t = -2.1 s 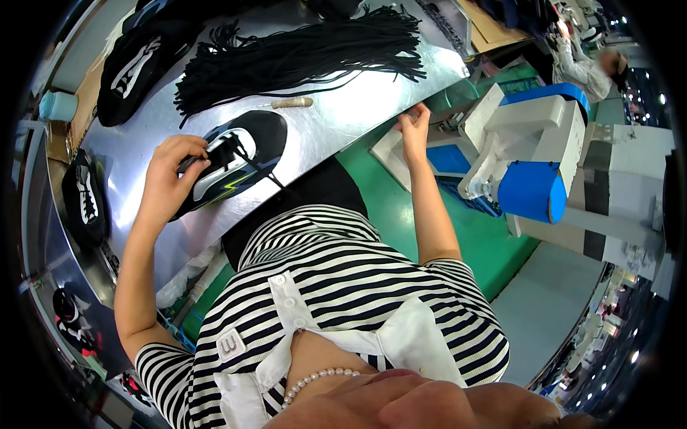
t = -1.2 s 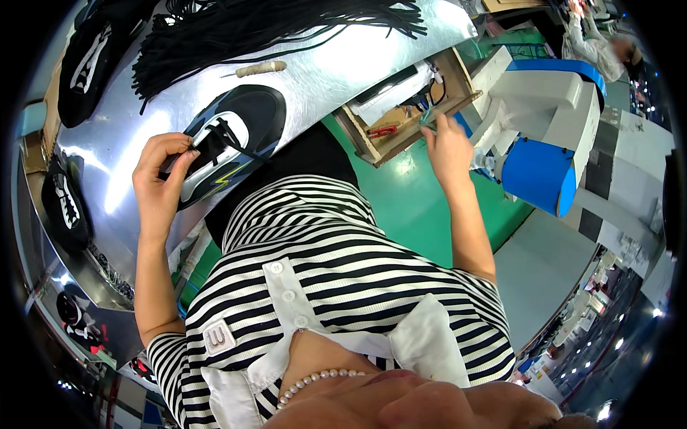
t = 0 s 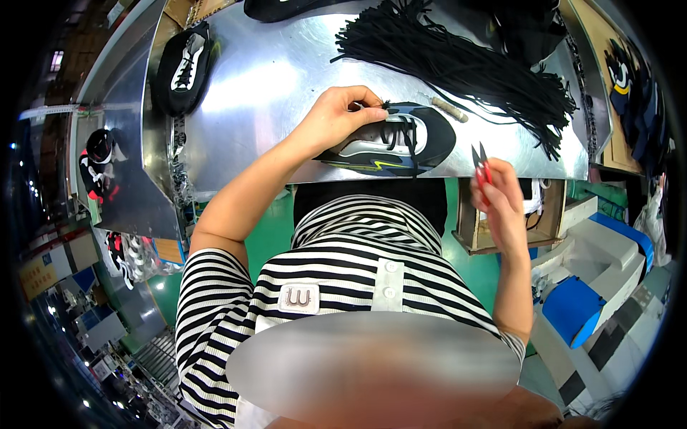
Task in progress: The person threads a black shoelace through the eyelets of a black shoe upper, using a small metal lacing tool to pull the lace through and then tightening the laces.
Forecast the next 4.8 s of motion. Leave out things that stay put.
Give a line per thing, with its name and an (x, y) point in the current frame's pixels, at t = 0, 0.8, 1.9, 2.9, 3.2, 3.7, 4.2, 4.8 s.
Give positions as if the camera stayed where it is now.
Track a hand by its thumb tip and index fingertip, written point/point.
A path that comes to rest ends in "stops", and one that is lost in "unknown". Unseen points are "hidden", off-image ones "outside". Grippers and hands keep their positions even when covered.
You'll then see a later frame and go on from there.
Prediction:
black shoe upper with yellow stripe: (386, 139) (374, 146) stops
red-handled thread snips: (483, 172) (429, 97) (423, 118) (416, 115) (409, 113) (408, 110) (405, 110) (452, 115)
left hand: (383, 117)/(381, 115) (387, 123)/(386, 114) (388, 111)/(387, 108) (387, 118)/(388, 116) (386, 119)/(385, 118) (385, 118)/(386, 115) (384, 120)/(384, 118) (373, 96)/(381, 98)
right hand: (485, 186)/(482, 161) (399, 103)/(398, 109) (413, 126)/(411, 112) (407, 121)/(401, 119) (408, 121)/(401, 121) (401, 123)/(402, 122) (402, 123)/(405, 133) (456, 127)/(450, 130)

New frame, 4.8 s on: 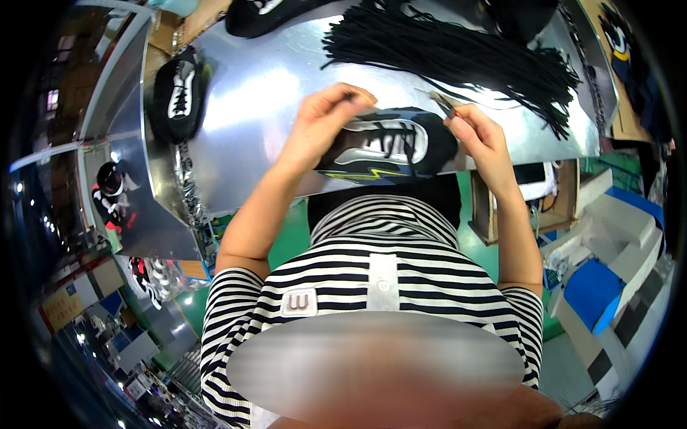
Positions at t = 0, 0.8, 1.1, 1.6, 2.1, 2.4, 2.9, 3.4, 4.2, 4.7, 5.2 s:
black shoe upper with yellow stripe: (382, 144) (382, 144) (382, 144) (382, 144) (382, 144) (383, 145) (383, 125) (347, 74) (350, 119) (348, 115) (353, 111)
black shoelace: (395, 142) (395, 142) (395, 142) (395, 142) (395, 142) (402, 140) (402, 112) (354, 66) (365, 103) (364, 102) (372, 97)
lacing tool with beige handle: (442, 100) (442, 100) (442, 100) (442, 100) (460, 93) (445, 152) (433, 129) (428, 121) (395, 98) (391, 105) (398, 131)
wooden drawer: (522, 199) (522, 199) (522, 196) (535, 170) hidden hidden hidden hidden hidden hidden hidden
left hand: (362, 102)/(371, 103) (213, 266)/(207, 264) (222, 238)/(216, 241) (233, 259)/(224, 245) (241, 213)/(231, 194) (380, 173)/(386, 152) (388, 138)/(382, 122) (353, 95)/(346, 83) (359, 124)/(352, 114) (368, 123)/(351, 117) (369, 124)/(351, 116)
right hand: (452, 120)/(447, 124) (503, 218)/(506, 210) (517, 194)/(522, 199) (474, 134)/(468, 124) (463, 99)/(458, 86) (430, 152)/(431, 142) (413, 130)/(422, 124) (400, 118)/(399, 109) (371, 101)/(375, 92) (378, 105)/(383, 90) (387, 133)/(392, 123)

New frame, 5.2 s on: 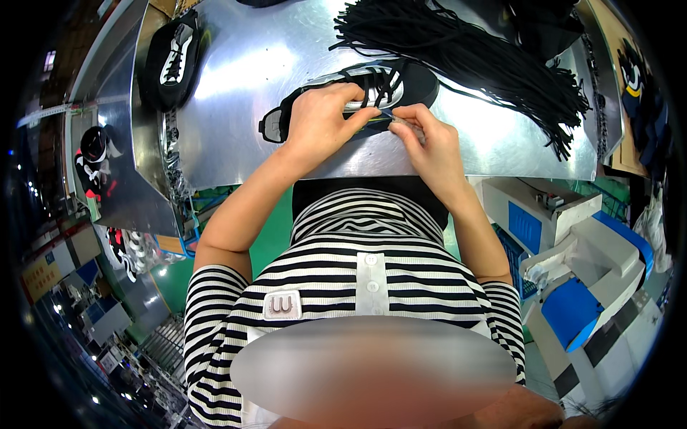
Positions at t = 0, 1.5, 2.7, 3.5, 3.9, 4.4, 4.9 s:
black shoe upper with yellow stripe: (359, 97) (361, 114) (355, 110) (344, 116) (348, 114) stops
black shoelace: (383, 86) (369, 111) (374, 103) (378, 118) (379, 120) (366, 131) hidden
lacing tool with beige handle: (406, 125) hidden (418, 131) (394, 87) (410, 118) hidden hidden
left hand: (375, 113)/(357, 102) (362, 129)/(363, 124) (348, 83)/(351, 76) (373, 109)/(362, 97) (374, 112)/(366, 97) (352, 119)/(367, 96) (354, 120)/(359, 85)
right hand: (393, 126)/(399, 116) (384, 118)/(385, 107) (393, 143)/(394, 139) (374, 97)/(375, 85) (392, 119)/(394, 110) (368, 113)/(369, 73) (371, 124)/(375, 89)

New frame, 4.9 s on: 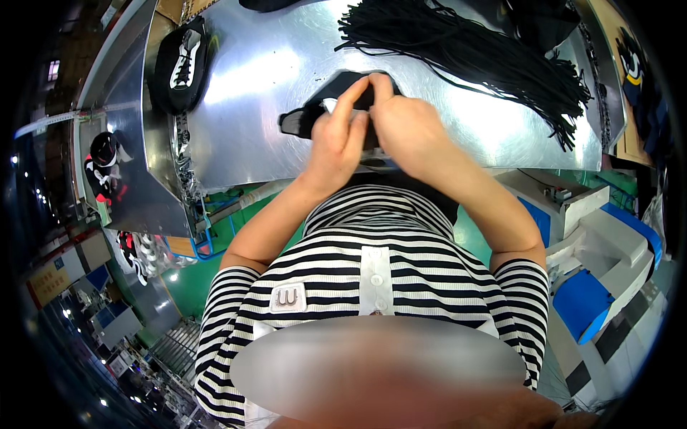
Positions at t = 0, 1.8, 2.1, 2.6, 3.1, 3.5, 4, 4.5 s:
black shoe upper with yellow stripe: (359, 112) (368, 91) (377, 88) (367, 100) (370, 98) (369, 98) (378, 112) (370, 120)
black shoelace: hidden (374, 75) (387, 77) (382, 81) (382, 84) (385, 83) (396, 103) (388, 116)
lacing tool with beige handle: hidden (388, 138) (395, 124) (408, 102) (404, 119) (402, 122) (408, 98) (413, 75)
left hand: (362, 116)/(365, 82) (340, 59)/(352, 56) (360, 66)/(364, 52) (365, 114)/(359, 93) (368, 113)/(358, 101) (373, 116)/(365, 95) (375, 134)/(375, 115) (369, 153)/(349, 142)
right hand: (379, 120)/(381, 86) (374, 142)/(377, 127) (374, 128)/(377, 118) (380, 99)/(381, 101) (387, 120)/(396, 113) (390, 120)/(398, 118) (414, 127)/(419, 125) (409, 77)/(412, 68)

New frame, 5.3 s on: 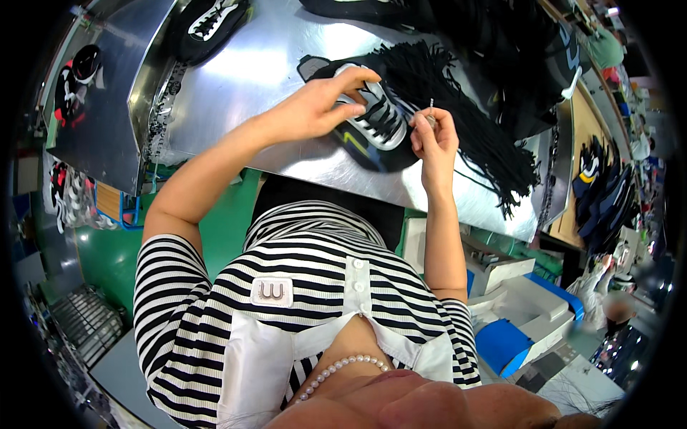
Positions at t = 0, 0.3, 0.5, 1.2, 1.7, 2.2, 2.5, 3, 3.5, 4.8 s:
black shoe upper with yellow stripe: (365, 116) (363, 123) (366, 122) (379, 101) (369, 90) (338, 111) (326, 110) (289, 136) (332, 117) (369, 127)
black shoelace: (381, 118) (367, 128) (370, 125) (388, 112) (391, 125) (352, 125) (334, 133) (305, 171) (342, 146) (369, 129)
lacing tool with beige handle: (432, 118) (432, 113) (432, 110) (453, 124) (460, 128) (397, 99) (374, 108) (347, 145) (388, 120) hidden
left hand: (362, 112)/(376, 80) (345, 91)/(374, 70) (347, 99)/(376, 75) (334, 88)/(351, 77) (335, 111)/(353, 86) (313, 94)/(342, 90) (276, 93)/(329, 102) (267, 104)/(308, 100) (295, 116)/(327, 101) (326, 116)/(343, 111)
right hand: (418, 117)/(419, 116) (406, 100)/(400, 105) (415, 102)/(417, 105) (435, 115)/(445, 116) (447, 111)/(447, 92) (384, 103)/(385, 89) (369, 115)/(377, 109) (349, 152)/(352, 146) (364, 114)/(369, 96) (415, 142)/(419, 131)

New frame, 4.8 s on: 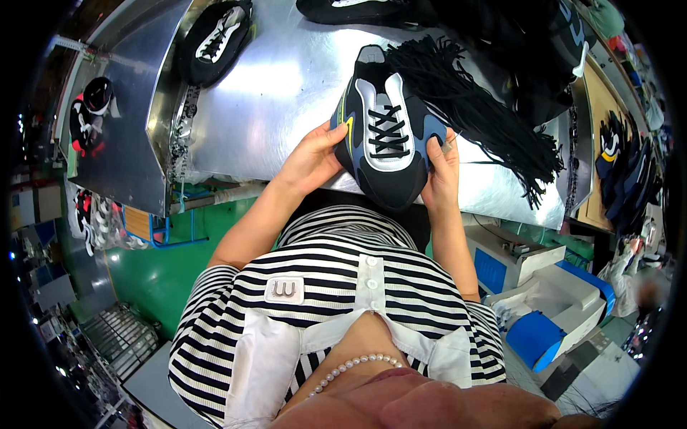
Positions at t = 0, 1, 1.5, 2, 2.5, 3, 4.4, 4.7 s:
black shoe upper with yellow stripe: (386, 131) (371, 131) (371, 134) (392, 142) (407, 147) (401, 154) (399, 134) (380, 136)
black shoelace: (386, 133) (385, 131) (388, 142) (393, 151) (399, 152) (395, 164) (407, 143) (397, 151)
lacing tool with beige handle: hidden (394, 165) (409, 170) hidden hidden hidden hidden (466, 155)
left hand: (342, 124)/(359, 117) (354, 136)/(362, 124) (359, 140)/(371, 133) (364, 140)/(381, 130) (392, 177)/(394, 163) (385, 189)/(377, 178) (354, 143)/(372, 123) (352, 142)/(369, 125)
right hand: (433, 141)/(435, 129) (378, 164)/(383, 156) (388, 173)/(395, 167) (424, 146)/(414, 130) (435, 150)/(423, 129) (425, 157)/(420, 136) (445, 147)/(439, 125) (442, 148)/(447, 137)

